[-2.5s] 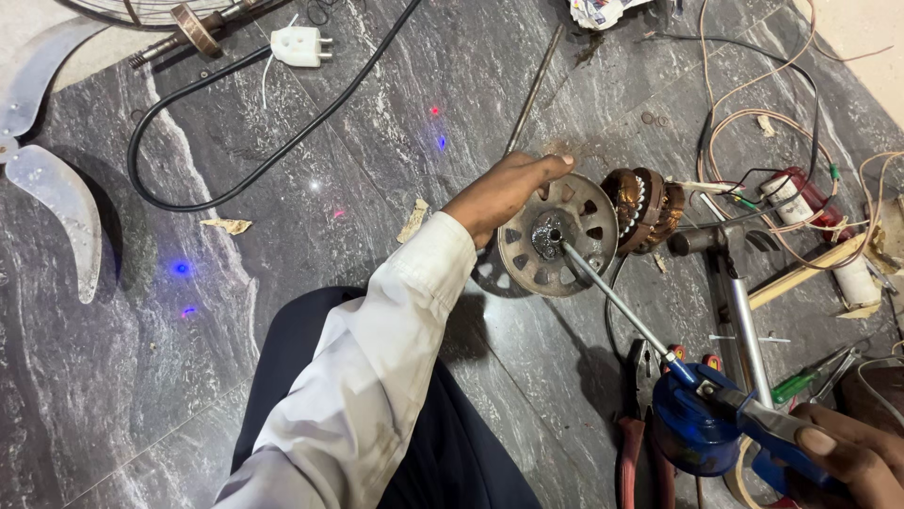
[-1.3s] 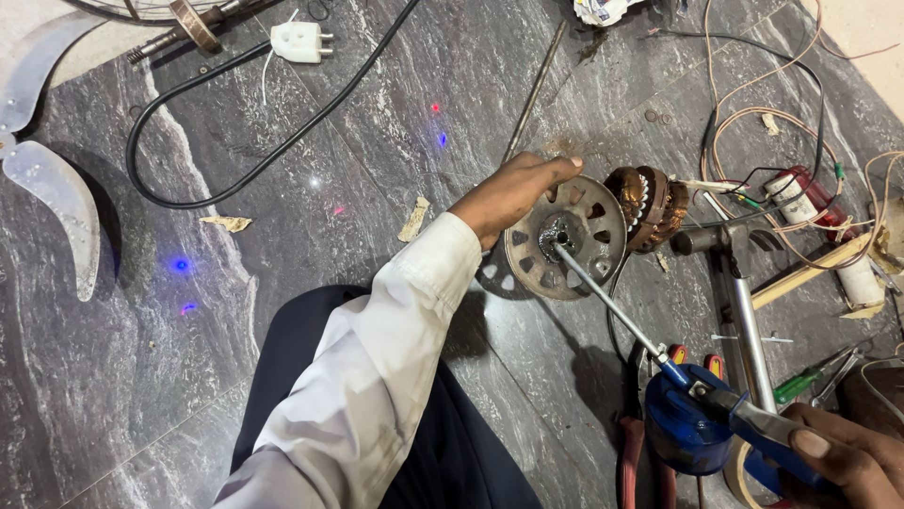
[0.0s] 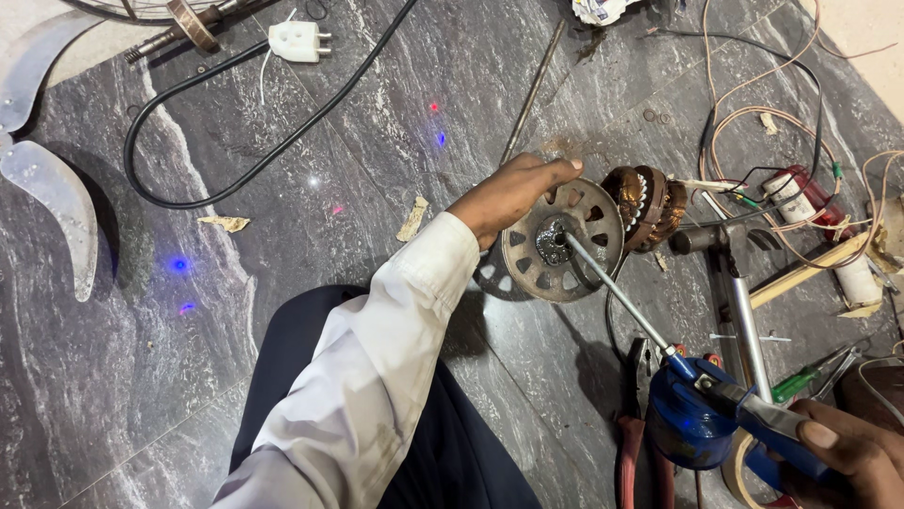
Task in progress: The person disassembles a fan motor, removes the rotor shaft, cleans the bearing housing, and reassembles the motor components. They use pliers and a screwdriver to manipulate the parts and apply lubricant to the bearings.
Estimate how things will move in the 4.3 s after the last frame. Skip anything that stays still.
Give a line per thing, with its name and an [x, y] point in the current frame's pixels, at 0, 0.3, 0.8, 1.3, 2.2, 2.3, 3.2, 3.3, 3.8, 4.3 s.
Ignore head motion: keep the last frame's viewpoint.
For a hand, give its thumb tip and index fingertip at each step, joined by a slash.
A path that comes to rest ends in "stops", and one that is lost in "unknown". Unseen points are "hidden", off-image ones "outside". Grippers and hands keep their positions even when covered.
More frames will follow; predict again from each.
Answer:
shallow slotted motor end cover: [559, 239] [558, 238] [556, 234] [558, 237] [558, 240] [558, 237] [558, 243] [559, 242] [553, 225] [518, 210]
blue pump oil can: [695, 416] [690, 417] [696, 424] [697, 424] [699, 427] [699, 427] [691, 417] [691, 419] [700, 412] [667, 375]
left hand: [575, 170]/[560, 184] [574, 169]/[560, 185] [568, 162]/[555, 176] [573, 167]/[567, 186] [573, 168]/[562, 182] [571, 167]/[566, 186] [573, 172]/[560, 185] [573, 170]/[557, 182] [560, 151]/[565, 186] [521, 139]/[524, 171]
right hand: [810, 413]/[791, 433] [810, 420]/[793, 439] [812, 428]/[791, 442] [806, 420]/[786, 433] [809, 419]/[785, 438] [811, 419]/[787, 439] [804, 410]/[784, 438] [797, 410]/[785, 440] [803, 423]/[789, 445] [773, 431]/[728, 420]

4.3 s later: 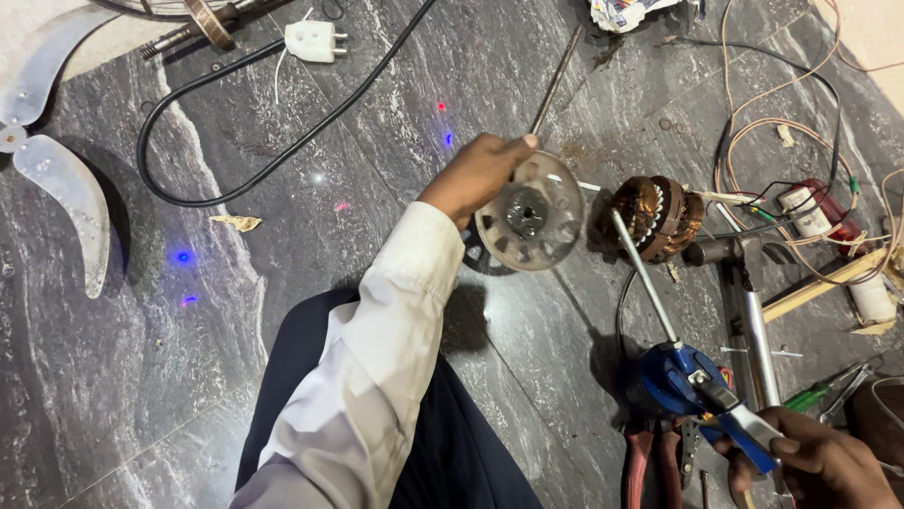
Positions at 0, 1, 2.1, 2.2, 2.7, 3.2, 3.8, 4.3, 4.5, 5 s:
shallow slotted motor end cover: [528, 212] [462, 236] stops
motor end cover with gearbox: hidden hidden outside outside outside [601, 120] [579, 176] [574, 165] [585, 176] [591, 179]
blue pump oil can: [677, 382] [593, 388] [586, 379] [572, 382] [570, 365] [566, 343] [585, 377] [601, 380] [619, 385] [629, 388]
left hand: [533, 141]/[535, 173] [468, 186]/[464, 181] outside outside outside [546, 157]/[564, 140] [519, 156]/[516, 146] [559, 131]/[539, 143] [572, 109]/[546, 146] [586, 116]/[555, 147]
right hand: [785, 443]/[738, 429] [678, 457]/[652, 448] [632, 383]/[620, 383] [627, 375]/[618, 378] [619, 354]/[610, 360] [633, 413]/[601, 416] [667, 436]/[629, 449] [709, 411]/[660, 401] [721, 410]/[667, 403] [706, 422]/[676, 408]

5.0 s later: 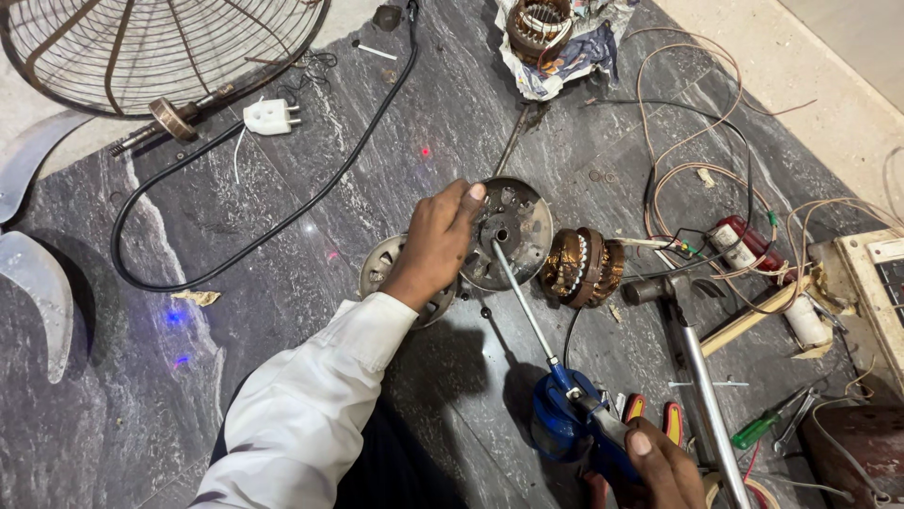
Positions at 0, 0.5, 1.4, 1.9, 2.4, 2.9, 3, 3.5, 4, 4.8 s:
motor end cover with gearbox: [504, 233] [505, 236] [499, 239] [497, 264] [496, 264] [480, 263] [481, 264] [494, 269] stops
blue pump oil can: [569, 414] [571, 415] [582, 416] [580, 419] [585, 421] [578, 398] [578, 399] [577, 408] [579, 398] [622, 478]
rotor with steel shaft: [172, 119] [172, 119] [172, 119] [172, 119] [172, 119] [172, 119] [172, 119] [172, 119] [169, 132] [560, 362]
left hand: [480, 186]/[467, 211] [482, 186]/[471, 214] [477, 188]/[469, 214] [495, 208]/[476, 237] [492, 212]/[479, 232] [474, 213]/[457, 229] [478, 215]/[458, 229] [320, 156]/[268, 110] [185, 143]/[146, 117] [531, 376]/[551, 334]
right hand: [634, 436]/[614, 429] [613, 459]/[647, 438] [662, 444]/[637, 456] [654, 439]/[630, 450] [659, 455]/[658, 438] [639, 448]/[631, 445] [638, 449]/[631, 445] [632, 437]/[637, 416] [620, 435]/[634, 403] [539, 437]/[547, 373]

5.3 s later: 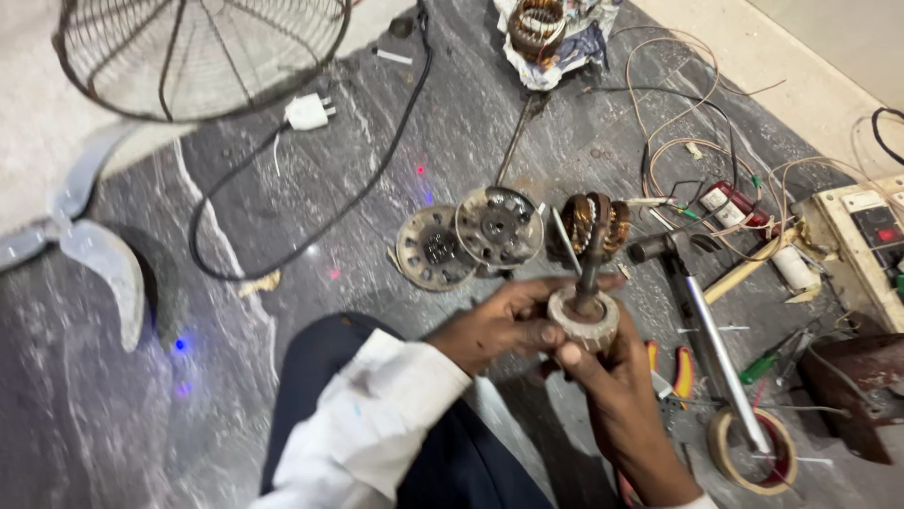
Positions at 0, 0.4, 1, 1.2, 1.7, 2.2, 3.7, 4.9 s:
motor end cover with gearbox: [499, 228] [499, 228] [504, 223] [520, 252] [519, 260] [521, 262] [533, 307] [537, 308]
rotor with steel shaft: [583, 315] [635, 309] [584, 326] [581, 322] [578, 330] [575, 326] [579, 315] [577, 305]
left hand: [563, 335]/[603, 292] [469, 204]/[457, 219] [467, 196]/[464, 197] [486, 220]/[484, 217] [498, 229]/[494, 226] [500, 232]/[492, 223] [533, 263]/[519, 270] [542, 262]/[532, 269]
right hand: [568, 345]/[563, 301] [625, 320]/[608, 294] [555, 345]/[589, 311] [551, 342]/[596, 308] [553, 350]/[604, 318] [556, 353]/[602, 321] [556, 329]/[576, 284] [561, 310]/[585, 278]

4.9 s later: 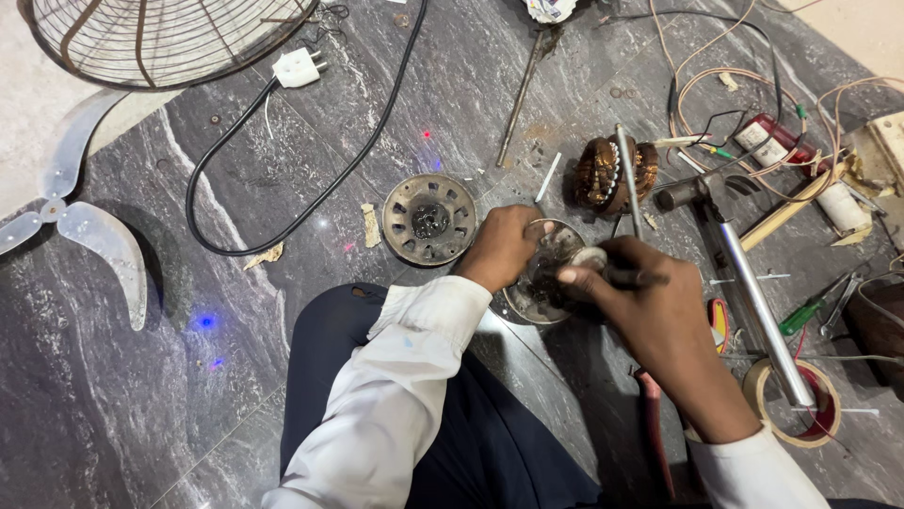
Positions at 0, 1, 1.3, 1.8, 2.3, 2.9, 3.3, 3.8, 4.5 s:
motor end cover with gearbox: [544, 271] [538, 261] [553, 239] [554, 223] [558, 226] [559, 219] [560, 224] [541, 237] [541, 230]
rotor with steel shaft: [588, 271] [563, 264] [565, 258] [564, 268] [571, 278] [572, 270] [571, 271] [571, 272] [571, 253]
left hand: [549, 223]/[538, 231] [532, 222]/[532, 221] [530, 211]/[536, 202] [521, 245]/[535, 221] [542, 240]/[548, 226] [548, 244]/[559, 227] [577, 260]/[564, 227] [506, 191]/[520, 206] [507, 167]/[497, 227]
right hand: [569, 275]/[595, 239] [610, 286]/[626, 286] [592, 304]/[607, 280] [582, 312]/[571, 314] [601, 305]/[574, 324] [595, 309]/[565, 327] [582, 316]/[570, 338] [613, 306]/[591, 345] [608, 305]/[609, 295]

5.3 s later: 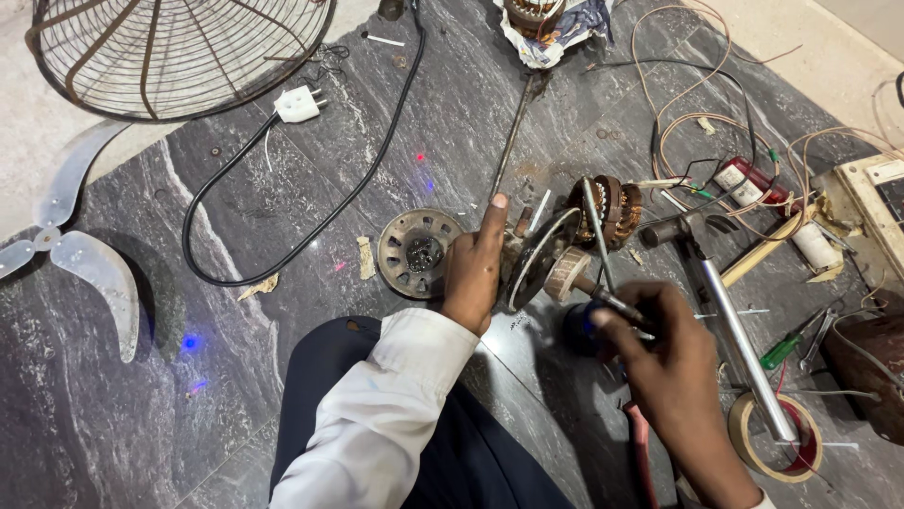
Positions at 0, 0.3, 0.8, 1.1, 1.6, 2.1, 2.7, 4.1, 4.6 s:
rotor with steel shaft: [568, 274] [569, 279] [588, 273] [575, 276] [574, 276] [577, 280] [571, 272] [575, 274] [566, 276]
left hand: [497, 201]/[496, 264] [501, 203]/[495, 267] [531, 221]/[504, 227] [521, 213]/[525, 236] [520, 220]/[526, 225] [476, 205]/[492, 216] [475, 201]/[490, 218] [481, 203]/[495, 226] [476, 201]/[492, 213]
right hand: [612, 310]/[616, 300] [619, 300]/[620, 301] [643, 291]/[633, 309] [625, 309]/[627, 293] [622, 308]/[623, 293] [638, 288]/[629, 311] [625, 293]/[628, 290] [634, 289]/[634, 304] [609, 294]/[640, 326]

